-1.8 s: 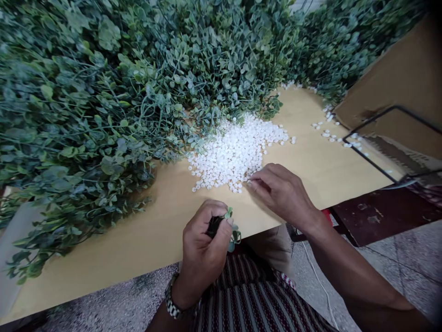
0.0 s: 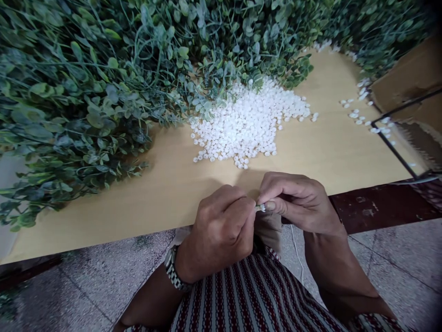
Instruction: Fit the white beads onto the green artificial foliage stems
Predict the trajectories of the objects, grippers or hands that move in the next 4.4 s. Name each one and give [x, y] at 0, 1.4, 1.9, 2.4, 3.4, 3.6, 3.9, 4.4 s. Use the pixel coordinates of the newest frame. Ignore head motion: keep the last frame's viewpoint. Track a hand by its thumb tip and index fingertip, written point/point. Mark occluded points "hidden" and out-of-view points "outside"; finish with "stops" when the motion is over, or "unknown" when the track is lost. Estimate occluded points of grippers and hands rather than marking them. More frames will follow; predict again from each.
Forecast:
green foliage sprig: hidden hidden hidden hidden [197, 203] [237, 187] [249, 185] [248, 178]
white bead: hidden hidden hidden hidden [265, 186] [278, 184] [276, 184] [274, 179]
right hand: [264, 207]/[261, 209] [278, 186]/[271, 183] unknown

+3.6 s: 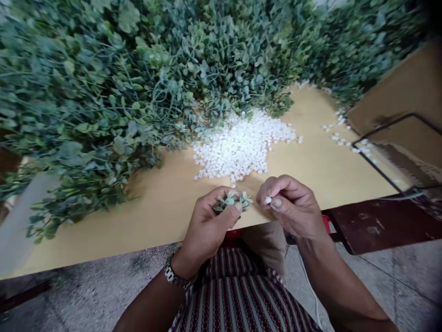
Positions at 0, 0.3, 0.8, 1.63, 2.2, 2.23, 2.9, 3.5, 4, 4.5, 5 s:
green foliage sprig: [233, 202] [243, 200] [242, 194] [243, 194] [242, 194] [242, 194] [244, 201] [247, 200] [250, 202] [249, 197] [252, 204]
white bead: [268, 199] [266, 199] [265, 195] [262, 189] [261, 189] [261, 189] [260, 198] hidden hidden [260, 191] [269, 201]
left hand: [245, 203]/[243, 203] [262, 202]/[259, 201] [258, 195]/[260, 193] [257, 193]/[257, 197] [253, 194]/[254, 199] [252, 194]/[254, 199] [254, 200]/[258, 212] [256, 199]/[259, 206] [252, 194]/[254, 199] [244, 194]/[247, 193] [258, 199]/[262, 202]
right hand: [270, 201]/[271, 198] [268, 201]/[269, 199] [262, 200]/[262, 200] [265, 191]/[268, 194] [264, 193]/[266, 196] [264, 193]/[265, 196] [265, 203]/[266, 207] [265, 202]/[263, 209] [269, 208]/[266, 208] [269, 172]/[268, 177] [272, 193]/[272, 197]

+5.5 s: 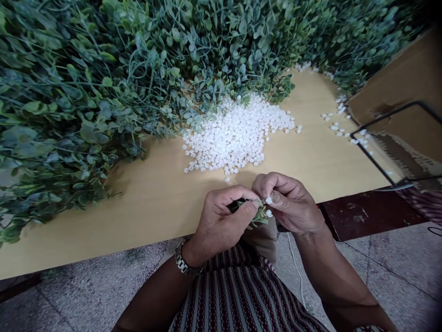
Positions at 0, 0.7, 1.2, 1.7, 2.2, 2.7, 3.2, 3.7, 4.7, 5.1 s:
green foliage sprig: [254, 212] [251, 211] [251, 209] [235, 200] [235, 188] [236, 200] [225, 213] [219, 204] [227, 210] [227, 211]
white bead: [269, 213] [263, 210] [261, 210] [254, 185] [251, 170] hidden hidden hidden hidden hidden
white bead: [269, 200] [259, 201] [257, 199] [233, 179] [221, 173] [212, 179] hidden hidden hidden hidden
white bead: hidden hidden hidden hidden hidden hidden hidden hidden [247, 201] [254, 206]
left hand: [258, 203]/[264, 212] [251, 202]/[259, 212] [253, 201]/[257, 211] [236, 183]/[237, 184] [228, 177]/[225, 180] [226, 191]/[243, 187] [228, 215]/[236, 208] [217, 199]/[218, 191] [243, 205]/[245, 208] [243, 207]/[248, 211]
right hand: [269, 197]/[269, 201] [261, 198]/[262, 203] [257, 198]/[261, 201] [282, 180]/[278, 176] [253, 192]/[259, 188] [248, 194]/[252, 197] [240, 211]/[240, 212] [240, 174]/[235, 177] [247, 202]/[243, 199] [255, 207]/[253, 209]

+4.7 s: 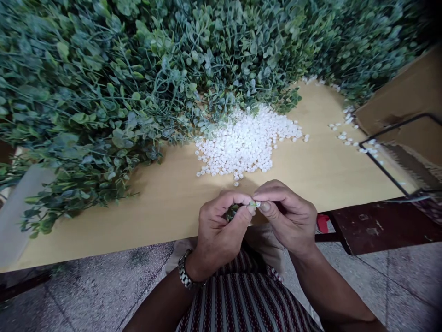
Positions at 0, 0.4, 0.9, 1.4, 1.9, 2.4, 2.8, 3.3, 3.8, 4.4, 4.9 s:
green foliage sprig: [238, 211] [239, 212] [241, 219] [251, 218] [253, 242] hidden hidden hidden hidden hidden hidden
green foliage sprig: hidden hidden hidden hidden hidden hidden hidden [167, 196] [157, 196] [182, 210] [222, 207]
white bead: [258, 204] [265, 209] [262, 215] [259, 217] [282, 277] hidden hidden hidden hidden hidden hidden
left hand: [254, 207]/[256, 210] [254, 209]/[259, 213] [253, 214]/[263, 223] [252, 215]/[259, 227] [271, 258]/[285, 280] unknown
right hand: [258, 204]/[254, 201] [266, 209]/[264, 211] [262, 214]/[261, 216] [262, 216]/[261, 218] [295, 200]/[287, 198] unknown

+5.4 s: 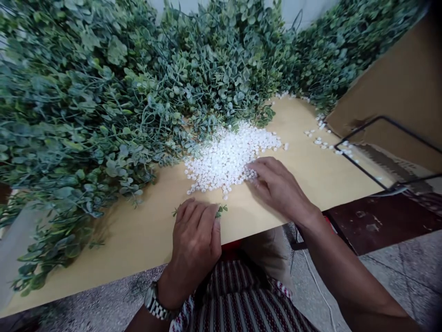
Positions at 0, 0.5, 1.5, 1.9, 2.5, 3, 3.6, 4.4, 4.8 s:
green foliage sprig: [211, 211] [213, 215] [224, 239] [236, 249] [244, 251] [253, 260] [254, 264] [232, 230] [229, 226]
white bead: hidden hidden [256, 213] [247, 222] [255, 221] [257, 220] [256, 218] [219, 203] [203, 223]
left hand: [214, 220]/[221, 213] [212, 218]/[221, 218] [227, 217]/[226, 216] [238, 221]/[238, 224] [247, 220]/[247, 226] [248, 218]/[250, 227] [250, 218]/[256, 225] [215, 204]/[216, 207] [205, 220]/[208, 227]
right hand: [255, 181]/[247, 172] [254, 203]/[246, 185] [259, 213]/[257, 213] [248, 220]/[246, 223] [254, 220]/[254, 223] [258, 218]/[254, 221] [258, 218]/[254, 219] [248, 232]/[241, 223] [237, 225]/[231, 198]

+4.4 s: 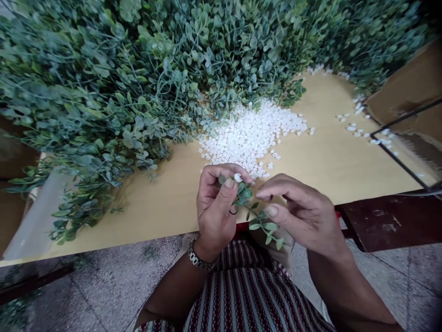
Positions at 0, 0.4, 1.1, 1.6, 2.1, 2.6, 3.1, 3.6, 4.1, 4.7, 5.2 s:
green foliage sprig: [250, 207] [246, 203] [245, 219] [236, 227] [242, 225] [243, 225] [251, 233] [253, 234] [252, 234] [248, 210] [247, 209]
white bead: [238, 178] [220, 197] [223, 207] [211, 206] [223, 201] [232, 204] [243, 208] [243, 206] [243, 208] stops
white bead: hidden hidden hidden hidden [265, 185] [273, 184] [271, 196] [268, 194] [266, 196] [264, 197] [263, 198]
left hand: [233, 180]/[234, 182] [224, 193]/[225, 201] [242, 206]/[240, 198] [239, 201]/[236, 201] [244, 196]/[243, 198] [252, 198]/[256, 198] [266, 203]/[272, 207] [258, 200]/[263, 211] [257, 201]/[263, 212] stops
right hand: [264, 211]/[258, 202] [251, 204]/[249, 176] [250, 212]/[247, 212] [266, 208]/[259, 212] [270, 187]/[265, 186] [277, 189]/[276, 190] [272, 200]/[278, 198] [269, 199]/[273, 201] [268, 201]/[270, 201] [264, 204]/[268, 202] [265, 207]/[263, 213]

